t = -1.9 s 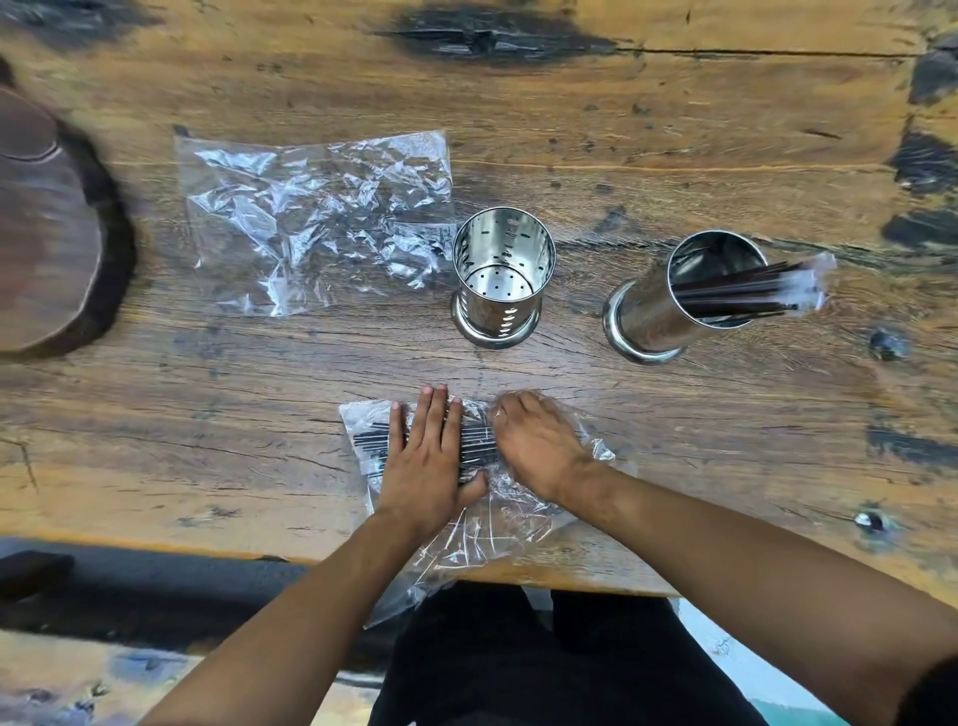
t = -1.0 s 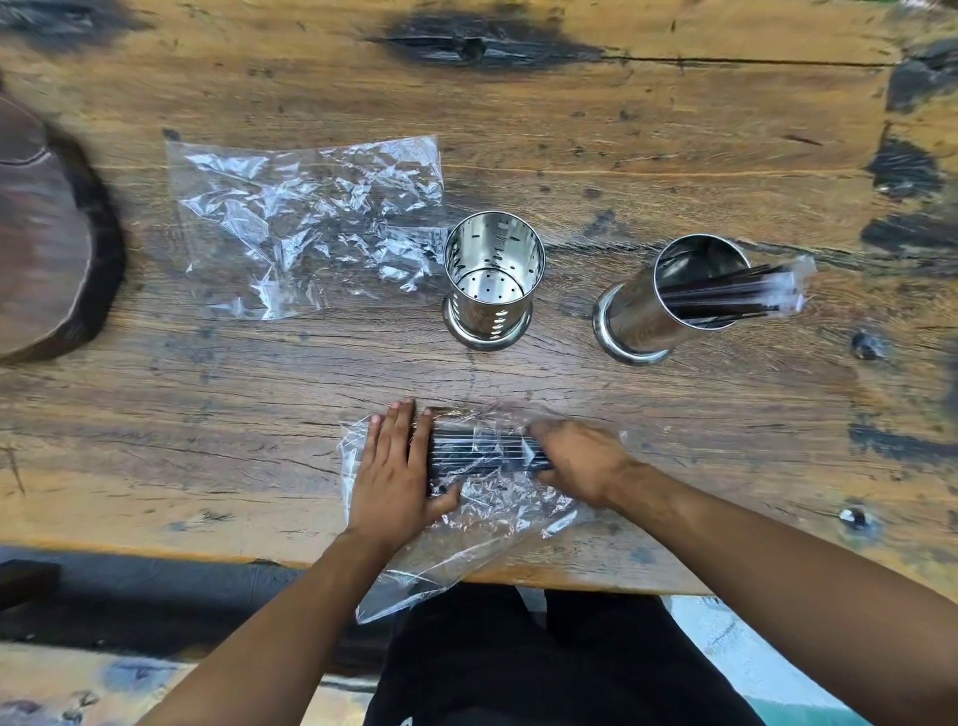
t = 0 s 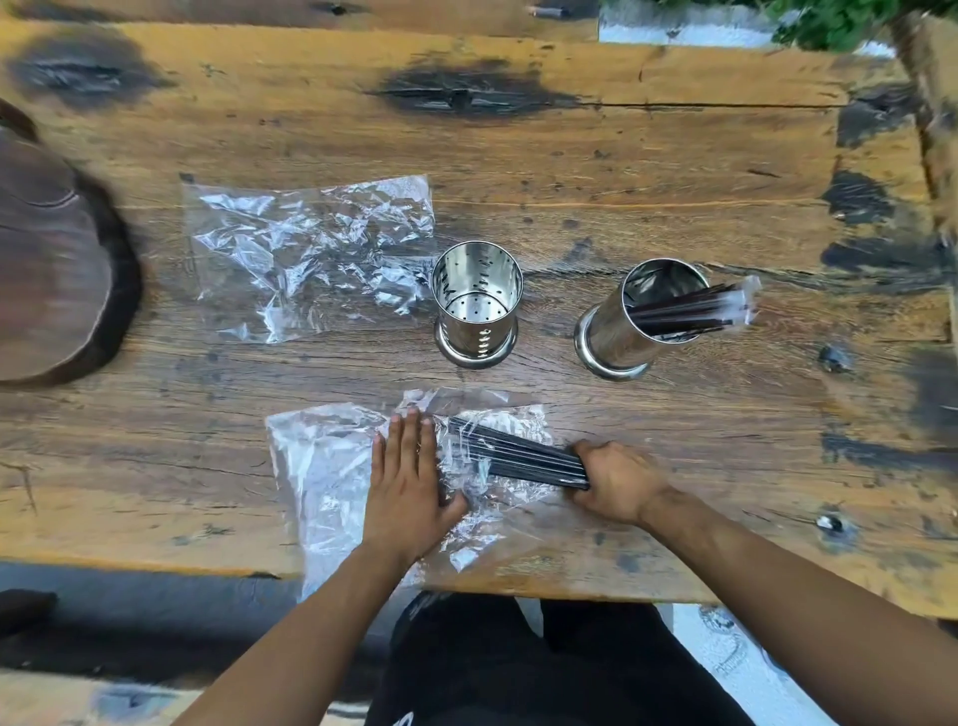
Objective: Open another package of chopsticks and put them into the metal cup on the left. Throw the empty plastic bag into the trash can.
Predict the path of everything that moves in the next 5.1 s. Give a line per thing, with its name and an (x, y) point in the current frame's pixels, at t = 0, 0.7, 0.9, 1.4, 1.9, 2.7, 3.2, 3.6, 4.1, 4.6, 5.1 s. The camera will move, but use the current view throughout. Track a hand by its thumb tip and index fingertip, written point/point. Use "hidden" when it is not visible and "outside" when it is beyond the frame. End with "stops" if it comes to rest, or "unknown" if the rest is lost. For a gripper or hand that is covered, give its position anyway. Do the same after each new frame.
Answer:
bundle of black chopsticks: (527, 460) (487, 460) (496, 459) (503, 359) (544, 286) (468, 292) (494, 266) stops
clear plastic bag: (404, 486) (406, 495) (409, 495) (381, 482) (365, 488) (379, 492) (389, 495) (464, 461) (502, 463) (496, 462) (497, 439)
clear plastic bag: (311, 257) (311, 257) (311, 257) (311, 257) (311, 257) (311, 257) (311, 257) (311, 257) (311, 257) (306, 233) (348, 286)
left hand: (465, 491)/(422, 420) (463, 488)/(421, 422) (464, 485)/(417, 421) (433, 466)/(371, 411) (424, 472)/(360, 420) (422, 477)/(356, 423) (424, 460)/(355, 424) (414, 470)/(388, 452) (382, 446)/(378, 443) (344, 274)/(321, 229) (364, 322)/(344, 281)
right hand: (567, 490)/(569, 456) (520, 505)/(528, 490) (532, 503)/(544, 493) (565, 403)/(569, 390) (610, 290)/(613, 282) (484, 290)/(498, 263) (435, 412)/(439, 403) (437, 515)/(452, 448) (497, 500)/(505, 439) (488, 478)/(513, 430) (505, 457)/(518, 433)

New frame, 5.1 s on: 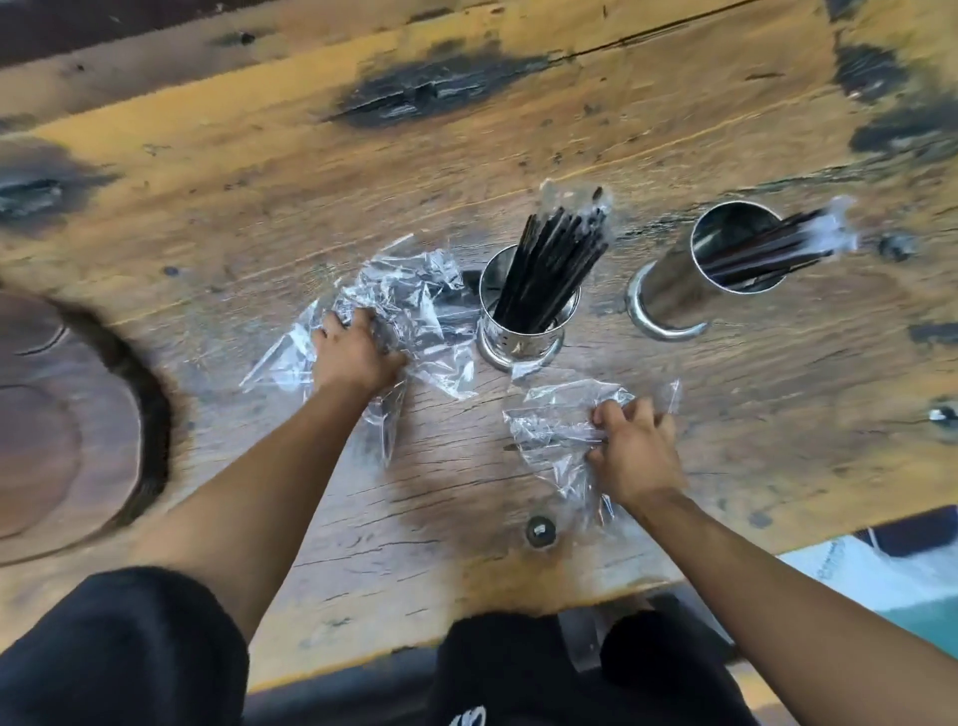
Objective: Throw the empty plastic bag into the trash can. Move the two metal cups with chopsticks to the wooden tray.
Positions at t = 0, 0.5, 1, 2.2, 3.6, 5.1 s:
clear plastic bag: (584, 437) (721, 523) outside outside outside outside
clear plastic bag: (382, 332) (543, 520) (901, 526) outside (949, 475) hidden
left hand: (406, 362)/(370, 326) (556, 522)/(525, 495) (916, 519)/(874, 475) outside (926, 468)/(899, 457) (830, 524)/(809, 531)
right hand: (599, 453)/(602, 424) (754, 533)/(750, 517) outside outside (955, 519)/(934, 515) outside

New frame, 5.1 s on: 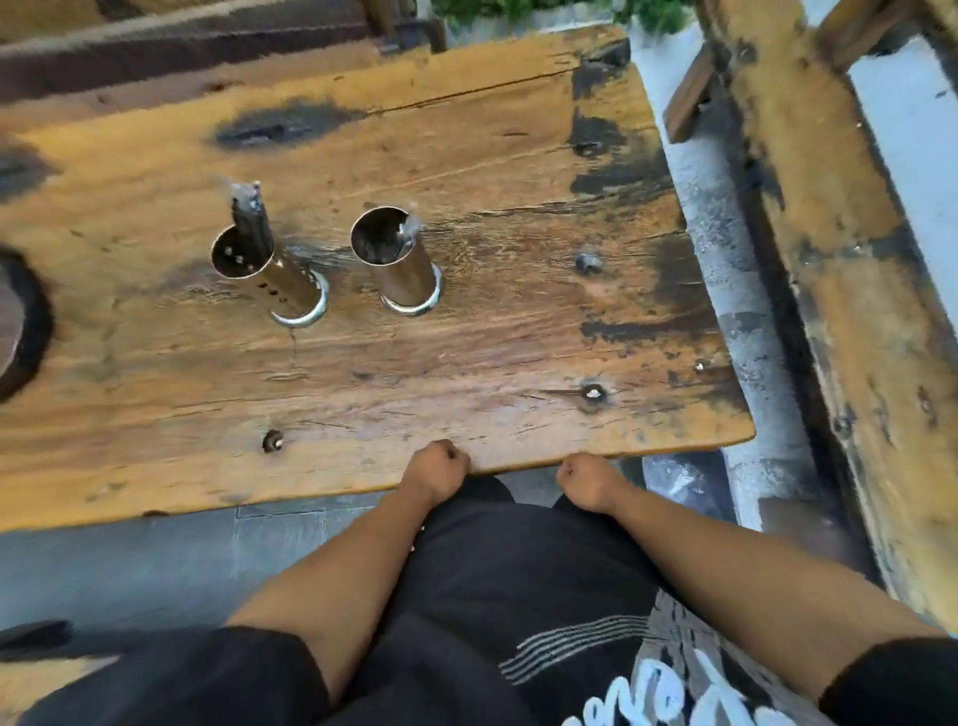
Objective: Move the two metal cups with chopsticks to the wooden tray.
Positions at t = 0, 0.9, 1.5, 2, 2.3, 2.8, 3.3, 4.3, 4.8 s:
bundle of black chopsticks: (251, 229) (251, 229) (256, 236) (256, 228) (249, 252) (201, 343) (106, 415) outside outside
perforated metal cup: (272, 275) (272, 275) (272, 274) (270, 265) (264, 289) (223, 378) (140, 440) outside outside
metal cup with brown chopsticks: (397, 260) (397, 260) (402, 259) (394, 256) (381, 265) (332, 341) (227, 391) outside outside
left hand: (460, 453)/(459, 464) (292, 380)/(274, 385) (299, 300)/(251, 271) (300, 277)/(261, 264) (295, 306)/(258, 290) (257, 385)/(226, 382) (168, 448)/(134, 444) outside outside
right hand: (565, 474)/(570, 496) (388, 377)/(403, 367) (377, 295)/(408, 282) (374, 292)/(398, 285) (362, 305)/(380, 290) (324, 387)/(341, 361) (215, 438)/(242, 408) outside/(12, 439) outside

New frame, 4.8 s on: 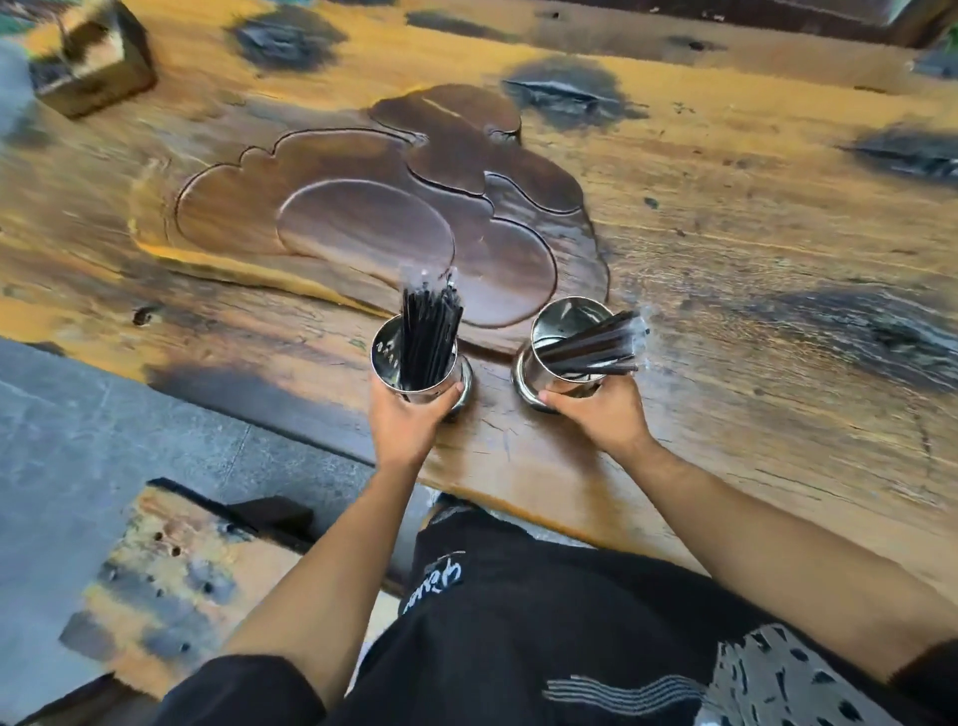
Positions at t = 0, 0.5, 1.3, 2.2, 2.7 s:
bundle of black chopsticks: (428, 337) (332, 266) (306, 183) (319, 180) (326, 174)
perforated metal cup: (421, 365) (323, 297) (292, 206) (303, 194) (308, 196)
metal cup with brown chopsticks: (566, 353) (444, 285) (402, 217) stops
left hand: (463, 386)/(410, 353) (347, 314)/(310, 280) (307, 227)/(274, 191) (309, 213)/(284, 173) (282, 272)/(275, 251)
right hand: (539, 399)/(554, 378) (410, 322)/(422, 313) (362, 243)/(384, 240) (361, 242)/(392, 241) (394, 305)/(431, 291)

